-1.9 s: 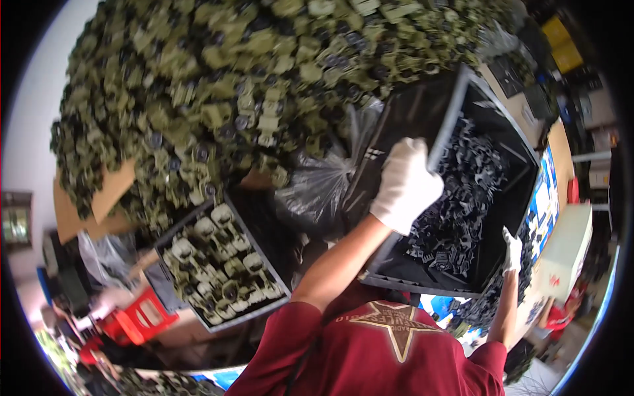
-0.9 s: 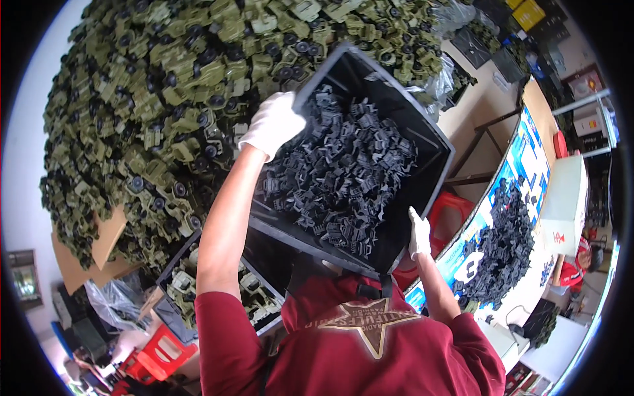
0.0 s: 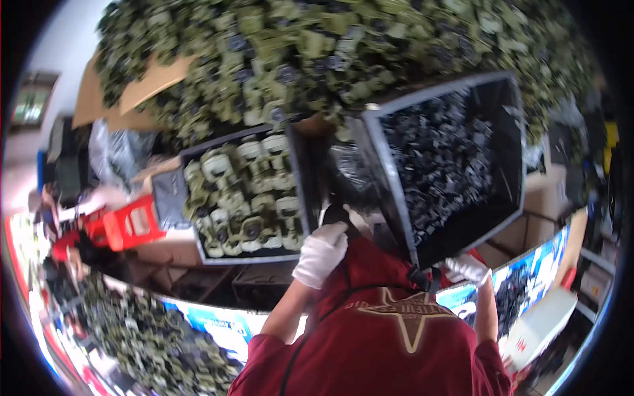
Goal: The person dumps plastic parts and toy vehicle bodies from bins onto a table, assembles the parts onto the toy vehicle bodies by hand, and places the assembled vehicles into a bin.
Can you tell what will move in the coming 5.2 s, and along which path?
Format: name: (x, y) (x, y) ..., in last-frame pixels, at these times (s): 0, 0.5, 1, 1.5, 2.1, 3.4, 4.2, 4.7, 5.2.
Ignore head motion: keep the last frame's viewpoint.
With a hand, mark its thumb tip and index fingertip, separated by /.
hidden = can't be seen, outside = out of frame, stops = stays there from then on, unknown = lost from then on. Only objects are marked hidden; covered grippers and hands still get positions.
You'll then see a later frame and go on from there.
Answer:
deep black bin of plastic parts: (441, 168) (431, 155) (433, 157) (433, 155) (435, 153) (398, 154) (455, 173) stops
left hand: (348, 235)/(348, 227) (373, 197)/(352, 176) (392, 186)/(383, 169) (389, 215)/(374, 198) (392, 211)/(380, 199) (353, 209)/(319, 211) (520, 239)/(511, 240) (521, 262)/(516, 264) (527, 239)/(523, 238)
right hand: (447, 261)/(444, 268) (438, 242)/(432, 240) (432, 242)/(424, 239) (445, 249)/(445, 251) (460, 256)/(460, 251) (504, 203)/(502, 199) (529, 223)/(521, 220) (478, 279)/(467, 275) (439, 292)/(426, 290)

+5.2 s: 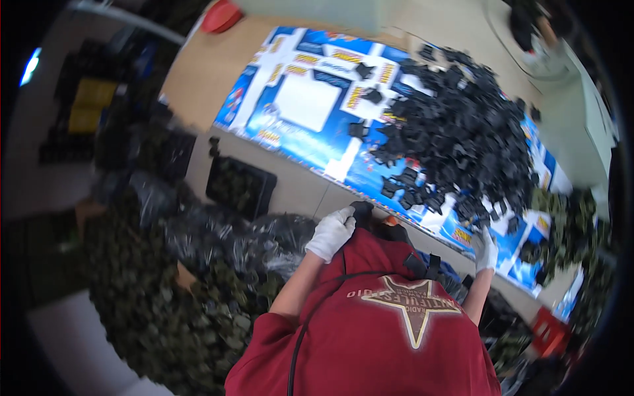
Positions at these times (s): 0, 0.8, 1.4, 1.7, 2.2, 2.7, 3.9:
bunch of green toy jeeps: (234, 184) (234, 184) (234, 184) (234, 184) (252, 189) (254, 187) (250, 184)
green toy jeep: (214, 147) (214, 147) (214, 147) (214, 147) (218, 148) (212, 148) (239, 174)
left hand: (352, 219)/(351, 211) (274, 213)/(276, 211) (246, 207)/(250, 206) (252, 220)/(257, 221) (284, 212)/(288, 213) (279, 199)/(285, 204) (285, 198)/(286, 202)
right hand: (484, 229)/(486, 228) (293, 168)/(296, 167) (220, 156)/(224, 153) (214, 144)/(214, 143) (218, 143)/(216, 143) (206, 142)/(205, 142) (209, 167)/(207, 169)

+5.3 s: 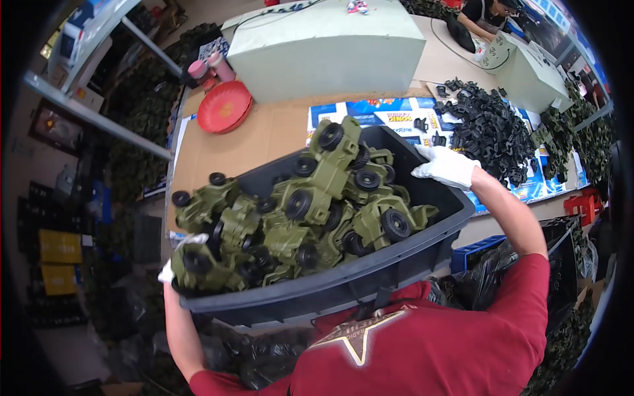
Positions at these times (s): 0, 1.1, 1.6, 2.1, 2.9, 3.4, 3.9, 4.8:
shallow gray plastic bin: (322, 238) (356, 157) (345, 167) (337, 167) (314, 179) (314, 181) (279, 253) (208, 213)
bunch of green toy jeeps: (302, 218) hidden hidden hidden hidden hidden (344, 130) (344, 130)
left hand: (201, 250)/(201, 237) (231, 150)/(246, 161) (213, 191)/(233, 197) (199, 201)/(221, 204) (178, 195)/(201, 195) (163, 204)/(185, 198) (139, 228)/(163, 215) (191, 284)/(190, 281)
right hand: (415, 175)/(416, 151) (455, 188)/(462, 203) (462, 219)/(466, 233) (456, 217)/(455, 237) (460, 165)/(446, 197) (497, 107)/(482, 136) (448, 185)/(410, 226) (325, 189)/(324, 186)

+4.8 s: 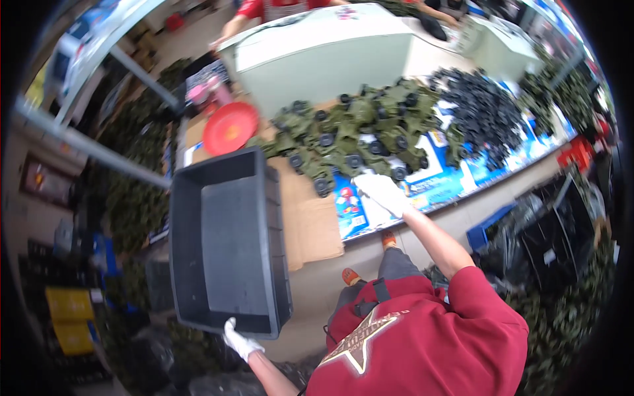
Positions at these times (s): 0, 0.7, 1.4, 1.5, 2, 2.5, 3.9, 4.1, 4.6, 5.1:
green toy jeep: (455, 145) (455, 145) (454, 144) (460, 146) (473, 151) (472, 152) (469, 164) (467, 166) (461, 165) (468, 162)
small black plastic part: hidden hidden (473, 139) (475, 128) (471, 127) (466, 128) (452, 137) (449, 138) (445, 130) (455, 127)
left hand: (232, 319)/(228, 316) (390, 173)/(379, 167) (455, 145)/(446, 137) (461, 148)/(444, 131) (476, 149)/(460, 138) (476, 149)/(457, 139) (451, 142)/(441, 137) (454, 141)/(440, 136) (445, 134)/(434, 129) (453, 130)/(446, 123)
right hand: (360, 185)/(356, 184) (472, 154)/(472, 158) (472, 137)/(473, 136) (475, 129)/(476, 124) (479, 129)/(461, 126) (477, 125)/(458, 127) (458, 142)/(452, 129) (453, 143)/(447, 133) (451, 134)/(443, 126) (462, 127)/(454, 122)

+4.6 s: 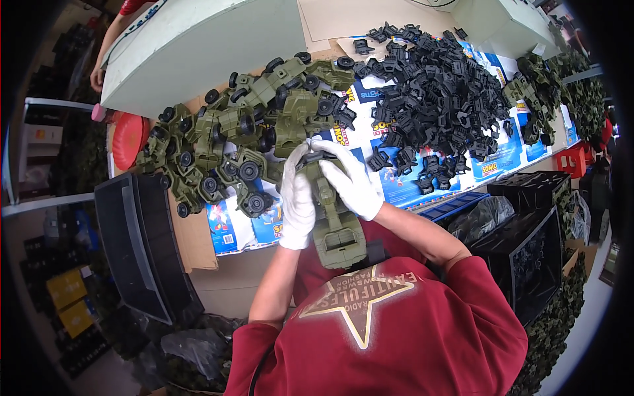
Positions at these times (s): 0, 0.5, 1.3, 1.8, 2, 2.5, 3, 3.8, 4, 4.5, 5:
green toy jeep: (333, 213) (334, 221) (258, 212) (155, 243) (134, 250) stops
small black plastic part: (317, 157) (316, 168) (311, 236) hidden hidden hidden hidden hidden hidden hidden hidden
green toy jeep: (260, 168) (260, 168) (260, 168) (260, 168) (260, 168) (274, 175) (296, 196) (338, 192) (339, 192) (348, 213) (344, 213)
left hand: (303, 172)/(304, 150) (305, 175)/(306, 157) (293, 242)/(284, 245) (131, 237)/(110, 231) (157, 203)/(146, 199) (262, 180)/(245, 164) (263, 201)/(267, 180) (336, 209)/(336, 172) (341, 209)/(337, 169) (361, 212)/(341, 174) (359, 213)/(340, 178)
right hand: (325, 164)/(319, 147) (327, 169)/(319, 158) (307, 232)/(306, 213) (334, 195)/(336, 180) (362, 185)/(365, 172) (363, 170)/(370, 156) (365, 159)/(372, 145) (376, 177)/(376, 154) (379, 176)/(371, 157) (383, 168)/(358, 157) (378, 174)/(357, 159)

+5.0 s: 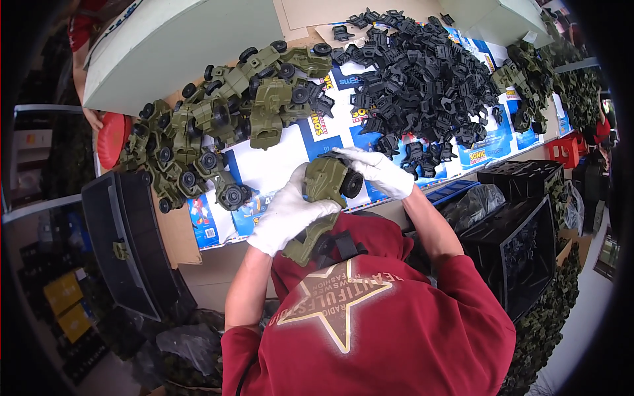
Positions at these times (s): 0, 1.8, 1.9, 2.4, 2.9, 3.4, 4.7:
green toy jeep: (317, 206) (113, 233) stops
green toy jeep: (220, 117) (220, 117) (219, 115) (274, 195) (293, 162) (309, 166) (302, 205)
small black plastic part: hidden (372, 149) (359, 151) (351, 150) (354, 153) (353, 152) (304, 146)
left hand: (336, 205)/(317, 169) (182, 142)/(165, 121) (225, 128)/(217, 92) (286, 189)/(266, 164) (283, 176)/(264, 149) (302, 158)/(296, 158) (313, 198)/(302, 166)
right hand: (355, 163)/(334, 149) (373, 156)/(384, 142) (367, 161)/(370, 147) (350, 159)/(359, 136) (362, 145)/(366, 134) (330, 136)/(317, 149) (316, 142)/(297, 140)

